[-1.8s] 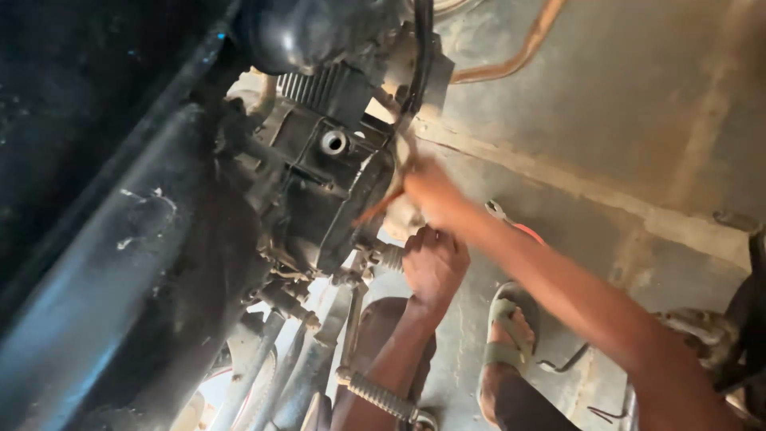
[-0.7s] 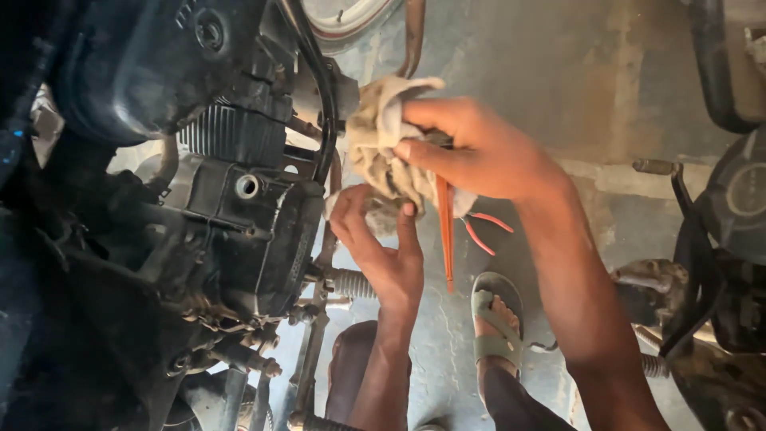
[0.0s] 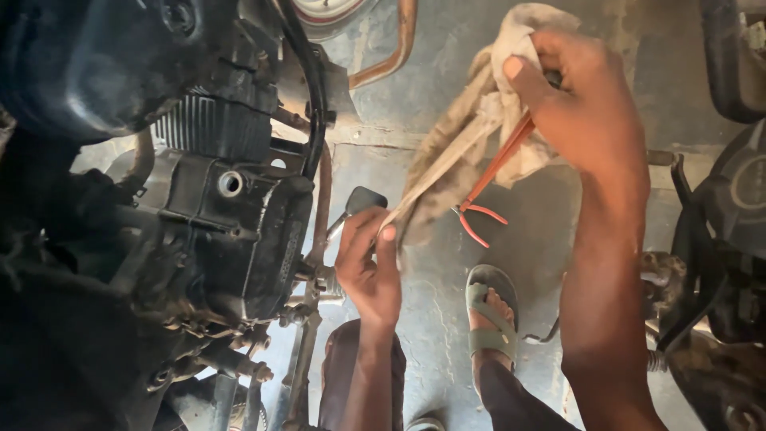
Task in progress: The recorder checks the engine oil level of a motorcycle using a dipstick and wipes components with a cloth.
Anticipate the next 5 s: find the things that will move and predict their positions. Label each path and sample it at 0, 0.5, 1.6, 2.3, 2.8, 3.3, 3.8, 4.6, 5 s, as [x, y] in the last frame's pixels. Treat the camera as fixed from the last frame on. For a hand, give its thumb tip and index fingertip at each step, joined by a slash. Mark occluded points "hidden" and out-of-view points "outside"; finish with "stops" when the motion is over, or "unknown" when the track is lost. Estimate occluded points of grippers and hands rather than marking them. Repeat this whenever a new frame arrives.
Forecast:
orange oil dipstick with black cap: [506, 151] [431, 177] [400, 184] [401, 207] [412, 218] [403, 226] [397, 213] [429, 233] [426, 243]
dirty beige cloth: [479, 126] [456, 211] [379, 165] [414, 187] [342, 174] [346, 194] [415, 220] [363, 211] [361, 237]
left hand: [392, 227]/[394, 217] [464, 247]/[458, 207] [380, 191]/[369, 179] [435, 227]/[420, 204] [353, 200]/[337, 184] [356, 216]/[354, 209] [418, 229]/[412, 214] [343, 227]/[346, 217] [346, 216]/[345, 224]
right hand: [512, 65]/[509, 64] [444, 94]/[444, 78] [442, 210]/[457, 175] [461, 225]/[458, 200] [469, 234]/[461, 218] [450, 251]/[442, 229] [440, 253]/[451, 238] [477, 246]/[478, 228] [465, 261]/[477, 247]

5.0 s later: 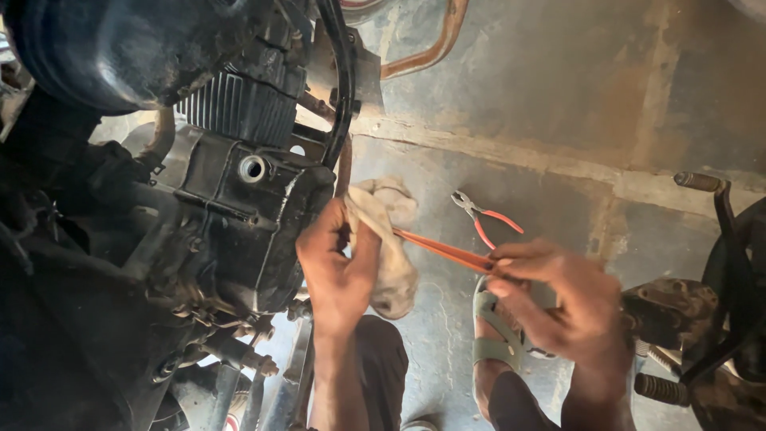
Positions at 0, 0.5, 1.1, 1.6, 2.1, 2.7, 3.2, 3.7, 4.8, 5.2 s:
orange oil dipstick with black cap: [455, 254] [420, 225] [395, 199] [409, 231] [403, 249] [387, 260] [393, 270] [380, 257] [383, 314] [390, 227]
dirty beige cloth: [385, 239] [430, 227] [426, 238] [432, 223] [385, 216] [439, 224] [440, 242] [434, 236] [432, 230] [422, 219]
left hand: [371, 216]/[370, 224] [409, 248]/[422, 227] [404, 223]/[428, 210] [436, 249]/[445, 235] [347, 222]/[362, 202] [439, 269]/[427, 247] [431, 280]/[424, 267] [427, 271]/[418, 257] [416, 263]/[432, 251] [401, 245]/[411, 229]
right hand: [495, 277]/[510, 264] [482, 260]/[488, 251] [437, 267]/[441, 245] [476, 252]/[466, 235] [453, 269]/[439, 279] [454, 251]/[453, 270] [469, 248]/[454, 269] [449, 270]/[453, 259] [439, 278]/[413, 278] [445, 239]/[446, 250]

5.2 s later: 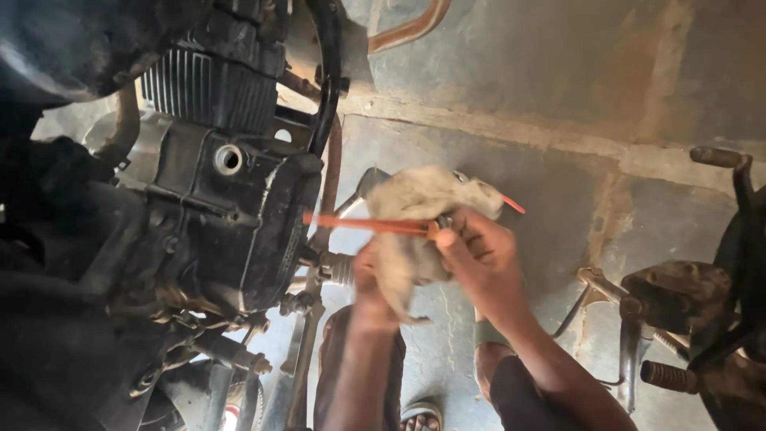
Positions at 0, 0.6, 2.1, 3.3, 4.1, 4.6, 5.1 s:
orange oil dipstick with black cap: [385, 225] [361, 230] [386, 243] [382, 232] [395, 238] [413, 273] [447, 265]
dirty beige cloth: [419, 215] [416, 234] [365, 239] [398, 252] [385, 234] [355, 254] [352, 287]
left hand: [398, 244]/[408, 226] [411, 259]/[410, 241] [330, 226]/[335, 211] [395, 260]/[403, 239] [327, 207]/[345, 206] [327, 269]/[342, 266] [331, 285]/[330, 284]
right hand: [444, 238]/[445, 249] [433, 268]/[442, 268] [438, 269]/[453, 292] [443, 252]/[418, 256] [446, 255]/[431, 254] [466, 272]/[451, 268] [509, 252]/[501, 251]

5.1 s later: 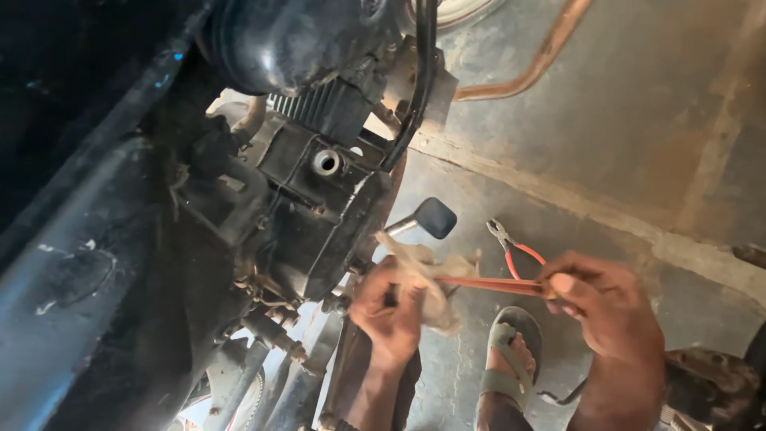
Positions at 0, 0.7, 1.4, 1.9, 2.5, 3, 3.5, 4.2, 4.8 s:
orange oil dipstick with black cap: [500, 285] [537, 231] [533, 229] [542, 232] [531, 234] [389, 169] [319, 177] [322, 174] [323, 169]
dirty beige cloth: [429, 278] [360, 169] [349, 166] [357, 188] [357, 194] [428, 262] [416, 257] stops
left hand: [412, 271]/[408, 271] [382, 183]/[347, 152] [365, 170]/[320, 149] [361, 205]/[334, 181] [363, 221]/[344, 188] [432, 281]/[438, 262] [431, 273]/[428, 257] [431, 268]/[429, 258] [434, 267]/[432, 257]
right hand: [564, 284]/[554, 283] [587, 252]/[559, 256] [580, 253]/[550, 255] [586, 254]/[557, 256] [584, 259]/[556, 258] [441, 170]/[437, 133] [369, 175]/[312, 147] [337, 179]/[299, 156] [332, 190]/[313, 145]

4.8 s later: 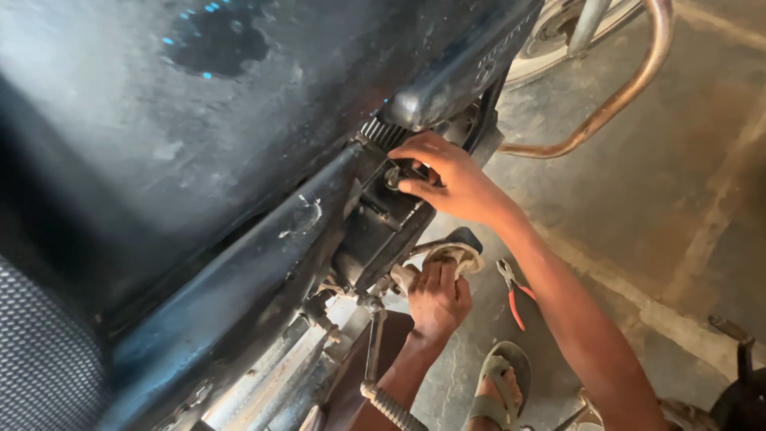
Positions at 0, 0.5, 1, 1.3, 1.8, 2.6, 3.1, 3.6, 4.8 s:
right hand: [399, 193]/[394, 156] [391, 192]/[398, 154] [391, 194]/[403, 158] [386, 187]/[412, 162] [396, 193]/[407, 165] [386, 188]/[392, 164] [386, 184]/[412, 162] [389, 192]/[394, 158] [376, 166]/[394, 155]

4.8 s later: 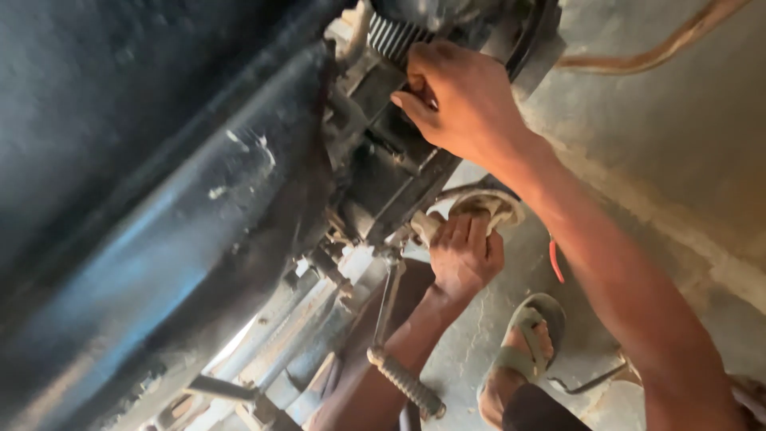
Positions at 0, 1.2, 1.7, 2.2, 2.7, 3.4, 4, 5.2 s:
orange oil dipstick with black cap: [421, 96] [437, 101] [422, 120] [422, 120] [422, 120] [422, 120] hidden hidden
dirty beige cloth: [474, 212] [481, 212] [477, 216] [482, 221] [483, 223] [475, 223] [467, 221] [537, 169]
red-handled pliers: [555, 259] [555, 259] [555, 259] [549, 251] [557, 216] [465, 97] [449, 79] [425, 104]
left hand: [485, 228]/[487, 217] [490, 230]/[490, 218] [488, 234]/[489, 222] [488, 238]/[487, 226] [492, 240]/[491, 230] [485, 238]/[483, 229] [480, 238]/[478, 229] [474, 123]/[466, 101]
right hand: [396, 98]/[419, 83] [411, 129]/[423, 103] [517, 115]/[527, 129] [538, 266]/[562, 247] [550, 214]/[546, 214] [513, 77]/[485, 48] [514, 49]/[499, 43] [479, 75]/[435, 76]

